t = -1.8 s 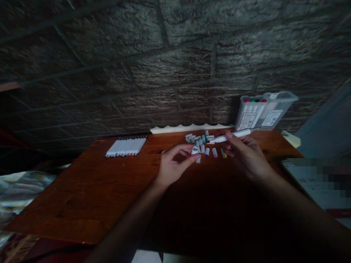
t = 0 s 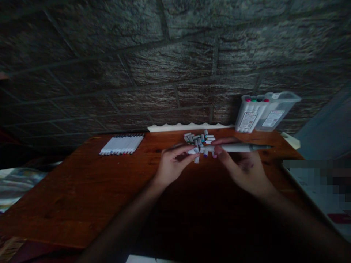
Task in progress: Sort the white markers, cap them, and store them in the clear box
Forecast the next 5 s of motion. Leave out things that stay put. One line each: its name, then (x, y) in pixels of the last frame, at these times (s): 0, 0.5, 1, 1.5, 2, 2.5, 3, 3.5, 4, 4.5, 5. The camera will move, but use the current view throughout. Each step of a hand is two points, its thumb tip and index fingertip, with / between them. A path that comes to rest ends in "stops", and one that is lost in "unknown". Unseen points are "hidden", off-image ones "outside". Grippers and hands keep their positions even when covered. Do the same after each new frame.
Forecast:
white marker: (235, 148) (226, 154) (247, 136) (239, 142) (238, 141) (239, 137) (239, 139) stops
white cap with teal end: (194, 151) (194, 153) (194, 151) (194, 152) (193, 152) (184, 149) (189, 147) (194, 151) (194, 156) (193, 154) (191, 153)
left hand: (198, 156)/(198, 149) (199, 158)/(201, 151) (199, 157)/(198, 149) (200, 157)/(197, 150) (200, 157)/(197, 151) (188, 151)/(186, 144) (192, 151)/(190, 146) (201, 159)/(192, 152) (202, 162)/(192, 155) (200, 161)/(190, 153) (199, 159)/(189, 152)
right hand: (216, 152)/(212, 145) (211, 159)/(205, 152) (230, 138)/(228, 136) (223, 143)/(220, 141) (222, 142)/(222, 141) (224, 140)/(225, 148) (225, 139)/(222, 138) (223, 140)/(219, 139) stops

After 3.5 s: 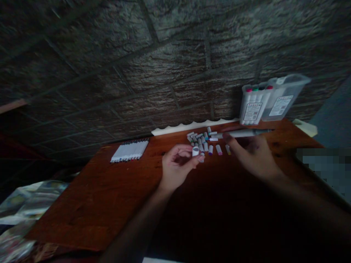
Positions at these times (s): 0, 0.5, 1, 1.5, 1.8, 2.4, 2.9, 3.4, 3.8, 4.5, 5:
left hand: (203, 158)/(194, 152) (205, 162)/(194, 155) (203, 161)/(192, 154) (201, 159)/(191, 153) (198, 155)/(188, 150) (197, 154)/(189, 149) (197, 155)/(189, 150) (196, 154)/(189, 149) (195, 153)/(188, 149) stops
right hand: (225, 136)/(221, 135) (224, 137)/(221, 136) (224, 137)/(221, 136) (224, 137)/(221, 136) (226, 137)/(222, 135) (225, 137)/(222, 135) (225, 137)/(222, 135) (225, 137)/(223, 135) (226, 136)/(222, 135) (227, 134)/(224, 138) (233, 125)/(233, 136)

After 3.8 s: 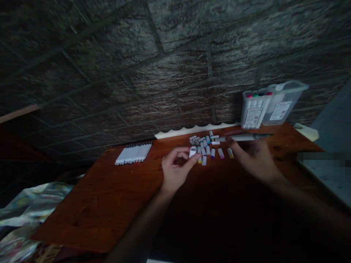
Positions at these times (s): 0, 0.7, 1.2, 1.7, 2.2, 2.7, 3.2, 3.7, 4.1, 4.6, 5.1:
white marker: (243, 137) (243, 135) (242, 130) (240, 132) (242, 130) (244, 128) (239, 133) (236, 138) (234, 140) stops
white marker cap: hidden hidden hidden hidden hidden (203, 137) (203, 154) (202, 155) stops
left hand: (198, 155)/(191, 151) (197, 154)/(194, 153) (196, 154)/(193, 153) (195, 152)/(191, 150) (195, 139)/(193, 141) (197, 138)/(195, 141) (206, 159)/(205, 152) (205, 162)/(202, 154) (206, 164)/(202, 155) stops
right hand: (227, 139)/(224, 138) (229, 137)/(226, 141) (235, 129)/(234, 140) (231, 131)/(233, 142) (234, 131)/(235, 143) (236, 128)/(235, 140) (238, 129)/(236, 135) (234, 138)/(227, 138) (233, 141)/(227, 139) stops

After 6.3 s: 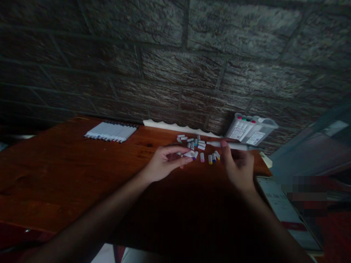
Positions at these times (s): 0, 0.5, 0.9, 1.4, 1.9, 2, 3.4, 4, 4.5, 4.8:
white marker: (231, 145) (231, 146) (230, 148) (230, 146) (233, 144) (233, 144) (235, 144) (224, 146) (219, 146) (210, 148)
white marker cap: (189, 154) (189, 157) (190, 158) (189, 156) (188, 153) (189, 153) (176, 151) stops
white marker cap: hidden hidden hidden hidden hidden hidden (180, 139) (176, 137) (185, 140) (188, 146)
left hand: (191, 162)/(192, 155) (192, 165)/(192, 156) (193, 165)/(193, 157) (192, 162)/(191, 156) (191, 161)/(190, 154) (192, 162)/(190, 154) (174, 144)/(174, 142) (176, 139)/(176, 139) (183, 140)/(182, 139) (190, 151)/(189, 145)
right hand: (221, 146)/(222, 160) (223, 144)/(223, 160) (221, 146)/(221, 159) (222, 145)/(219, 145) (238, 139)/(224, 143) (238, 140)/(224, 144) (232, 140)/(223, 144) (223, 142)/(215, 152) (217, 146)/(209, 150) (209, 149)/(203, 157)

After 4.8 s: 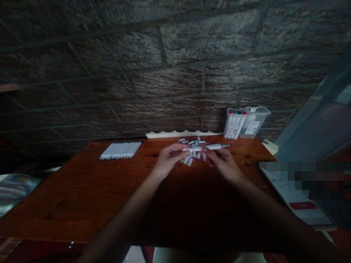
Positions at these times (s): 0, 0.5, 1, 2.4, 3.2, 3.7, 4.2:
white marker: (206, 148) (187, 139) (162, 131) (188, 142) (194, 151) (177, 154) (170, 158)
white marker cap: (187, 149) hidden hidden (178, 148) (180, 151) (167, 148) (156, 147)
white marker cap: hidden hidden hidden (203, 132) (209, 152) (187, 161) (184, 168)
left hand: (189, 153)/(188, 148) (190, 153)/(190, 149) (167, 140)/(167, 138) (182, 151)/(183, 146) (176, 145)/(183, 141) (166, 138)/(176, 136) (154, 141)/(169, 143)
right hand: (204, 149)/(202, 156) (200, 156)/(198, 148) (186, 143)/(184, 143) (211, 132)/(206, 130) (208, 145)/(211, 157) (191, 164)/(191, 165) (189, 169)/(190, 163)

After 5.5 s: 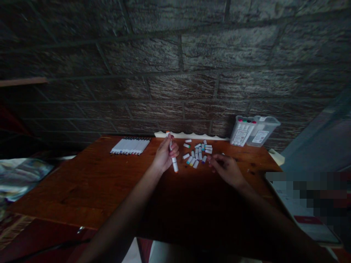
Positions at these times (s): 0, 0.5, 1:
white marker cap: (168, 137) (166, 140) (160, 142)
white marker cap: (175, 167) (178, 167) (184, 178)
left hand: (172, 134)/(174, 139) (163, 133)/(168, 148) (158, 134)/(164, 144)

